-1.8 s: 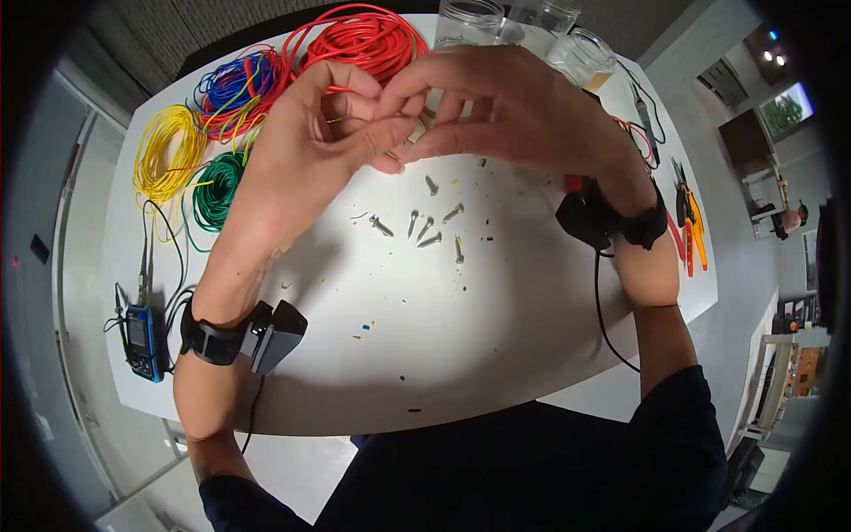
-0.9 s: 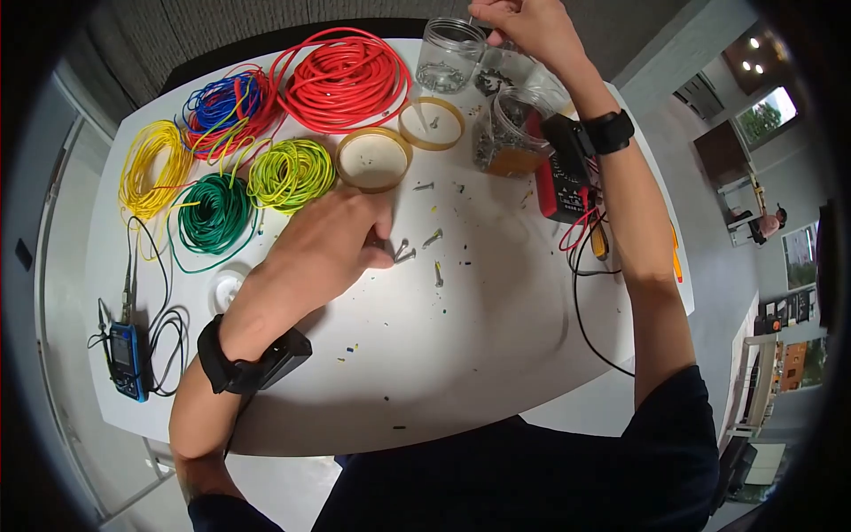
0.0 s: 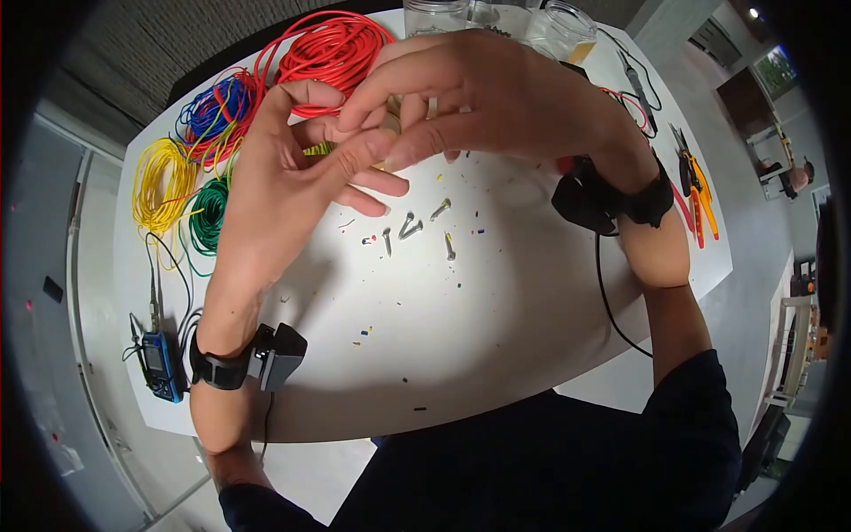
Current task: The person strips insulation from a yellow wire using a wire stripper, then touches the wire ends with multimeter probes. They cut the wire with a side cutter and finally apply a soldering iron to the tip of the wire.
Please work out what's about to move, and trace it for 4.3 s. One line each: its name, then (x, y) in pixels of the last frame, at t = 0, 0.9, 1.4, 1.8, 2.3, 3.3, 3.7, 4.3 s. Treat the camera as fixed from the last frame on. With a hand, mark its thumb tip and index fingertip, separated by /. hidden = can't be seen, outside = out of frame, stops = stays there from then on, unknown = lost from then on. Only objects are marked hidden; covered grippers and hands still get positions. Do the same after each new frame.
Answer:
silver screw: (387, 242) hidden hidden hidden (368, 112) hidden hidden hidden
silver screw: (406, 223) (406, 223) (406, 223) (406, 223) (406, 223) hidden hidden outside
silver screw: (412, 230) (412, 230) (412, 230) (412, 230) (412, 230) hidden hidden (376, 129)
left hand: (384, 135)/(353, 102) (384, 233)/(374, 216) (374, 243)/(362, 238) (381, 168)/(370, 167) (343, 102)/(366, 113) (369, 149)/(362, 152) (359, 125)/(375, 120) (373, 140)/(389, 127)
right hand: (392, 156)/(374, 134) outside (394, 111)/(390, 105) (386, 158)/(386, 148) (377, 94)/(366, 90) (389, 126)/(382, 117) (381, 116)/(378, 112) outside

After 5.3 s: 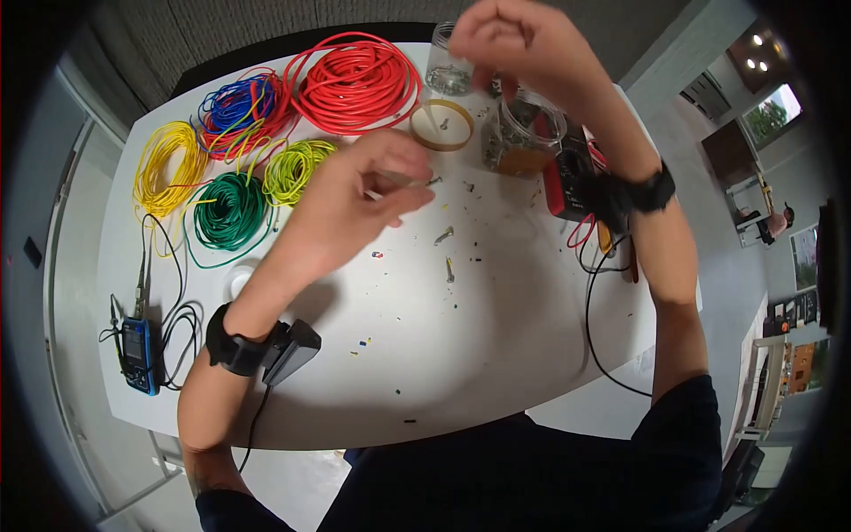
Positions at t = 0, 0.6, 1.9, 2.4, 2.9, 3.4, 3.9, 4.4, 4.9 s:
silver screw: (449, 271) (449, 271) (449, 271) (449, 271) (449, 271) (447, 275) (456, 209) (440, 40) (501, 34)
left hand: (427, 196)/(423, 161) (404, 221)/(421, 196) (423, 191)/(418, 189) (377, 97)/(392, 93) (338, 83)/(347, 68) (437, 276)/(435, 266) (450, 218)/(477, 190) (452, 57)/(448, 37) (496, 40)/(506, 17)
right hand: (459, 51)/(460, 52) (453, 130)/(441, 122) (441, 78)/(438, 61) (416, 103)/(415, 102) (466, 17)/(470, 17) (448, 142)/(443, 129) (468, 244)/(460, 220) (457, 242)/(459, 216) (460, 242)/(457, 216)

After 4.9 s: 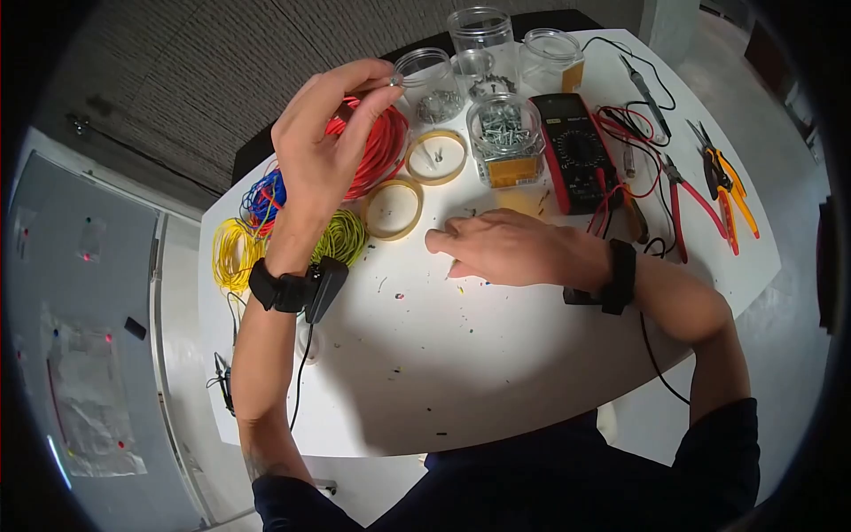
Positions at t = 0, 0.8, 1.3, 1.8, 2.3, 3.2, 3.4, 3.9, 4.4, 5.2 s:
wire stripper with orange-red handles: (719, 186) (719, 186) (719, 186) (719, 186) (719, 186) (719, 186) (719, 186) (719, 186) (722, 177) (778, 193)
left hand: (385, 95)/(378, 69) (406, 81)/(407, 64) (413, 459)/(409, 445) (405, 372)/(404, 358) (278, 276)/(248, 242) (308, 263)/(309, 250) (307, 261)/(310, 242) (316, 252)/(313, 243) (324, 257)/(322, 236) (320, 256)/(316, 256)
right hand: (459, 273)/(450, 251) (461, 274)/(448, 250) (451, 275)/(436, 255) (451, 276)/(433, 253) (440, 284)/(441, 270) (724, 204)/(736, 187) (718, 207)/(733, 191) (727, 204)/(732, 192) (739, 215)/(730, 190) (771, 192)/(767, 170)

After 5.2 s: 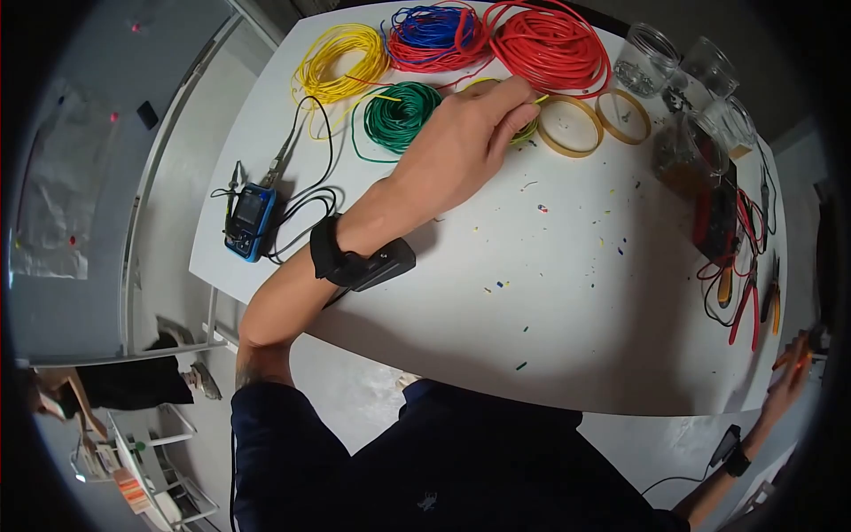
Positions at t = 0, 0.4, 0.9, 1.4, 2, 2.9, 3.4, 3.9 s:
wire stripper with orange-red handles: (798, 356) (715, 260) (588, 122) (585, 131) (583, 135) stops
left hand: (530, 115)/(519, 112) (535, 107)/(542, 103) (535, 96)/(551, 101) (539, 99)/(558, 103) (538, 102)/(556, 110) (538, 108)/(553, 106) (537, 104)/(549, 109) (546, 104)/(557, 109)
right hand: (795, 351)/(801, 335) (695, 281)/(716, 260) (590, 178)/(614, 148) (590, 183)/(615, 159) (594, 191)/(628, 160) (596, 194)/(611, 164) (596, 189)/(617, 141) (599, 188)/(616, 139)

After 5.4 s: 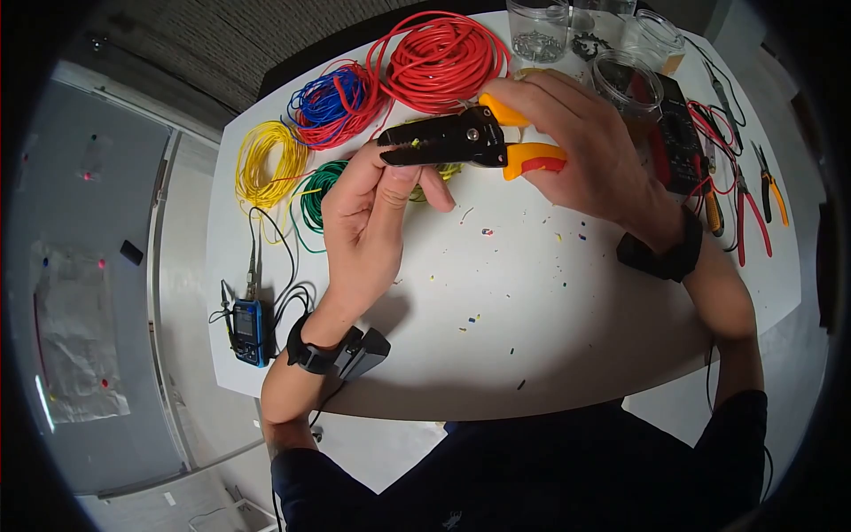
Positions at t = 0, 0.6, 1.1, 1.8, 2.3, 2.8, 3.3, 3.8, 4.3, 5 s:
wire stripper with orange-red handles: (481, 137) (475, 130) (467, 134) (514, 62) (562, 104) (612, 196) (604, 200) (565, 212) (399, 215) (346, 205)
yellow-green wire coil: (433, 176) (440, 178) (430, 174) (424, 158) (417, 156) (412, 148) stops
yellow wire coil: (271, 164) (271, 164) (271, 164) (271, 164) (271, 164) (271, 164) (273, 165) (274, 174) (265, 186) (260, 187)
left hand: (407, 164)/(431, 143) (400, 155)/(432, 145) (389, 146)/(422, 141) (400, 148)/(431, 139) (398, 145)/(405, 121) (299, 181)/(286, 141) (309, 207)/(312, 181) (300, 203)/(301, 193) (294, 212)/(300, 196) (286, 223)/(289, 208)
right hand: (514, 154)/(489, 90) (504, 145)/(481, 86) (497, 166)/(482, 103) (517, 84)/(490, 111) (572, 155)/(533, 198) (637, 212)/(585, 233) (632, 219)/(583, 244) (566, 255)/(555, 232) (422, 262)/(430, 210) (377, 237)/(359, 181)

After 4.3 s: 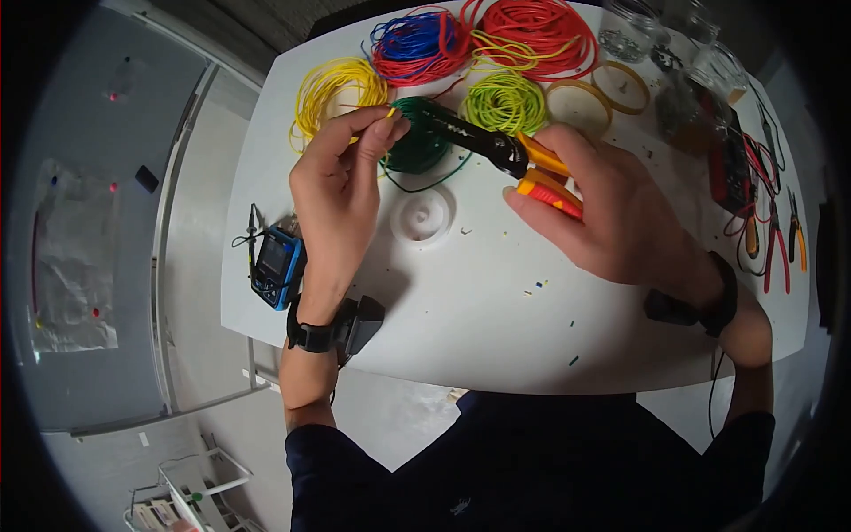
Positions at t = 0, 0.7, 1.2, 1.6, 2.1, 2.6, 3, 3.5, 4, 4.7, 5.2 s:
wire stripper with orange-red handles: (509, 154) (442, 134) (433, 135) (435, 137) (435, 139) (440, 142) (437, 140) (436, 139) (435, 134) (405, 106) (403, 110)
yellow wire coil: (340, 101) (332, 101) (335, 97) (335, 96) (334, 99) (334, 99) (334, 99) (334, 99) (334, 100) (318, 103) (319, 105)
left hand: (383, 128)/(389, 115) (369, 139)/(373, 124) (365, 139)/(369, 124) (367, 140)/(369, 124) (369, 139)/(371, 123) (371, 140)/(373, 126) (367, 136)/(369, 124) (369, 137)/(371, 125) (355, 140)/(362, 122) (322, 124)/(353, 117) (325, 122)/(352, 112)
right hand: (524, 208)/(543, 157) (468, 176)/(468, 111) (462, 180)/(464, 115) (454, 184)/(472, 129) (454, 188)/(471, 129) (461, 185)/(472, 137) (453, 187)/(470, 131) (450, 186)/(468, 129) (449, 181)/(457, 111) (428, 136)/(418, 78) (428, 151)/(421, 85)

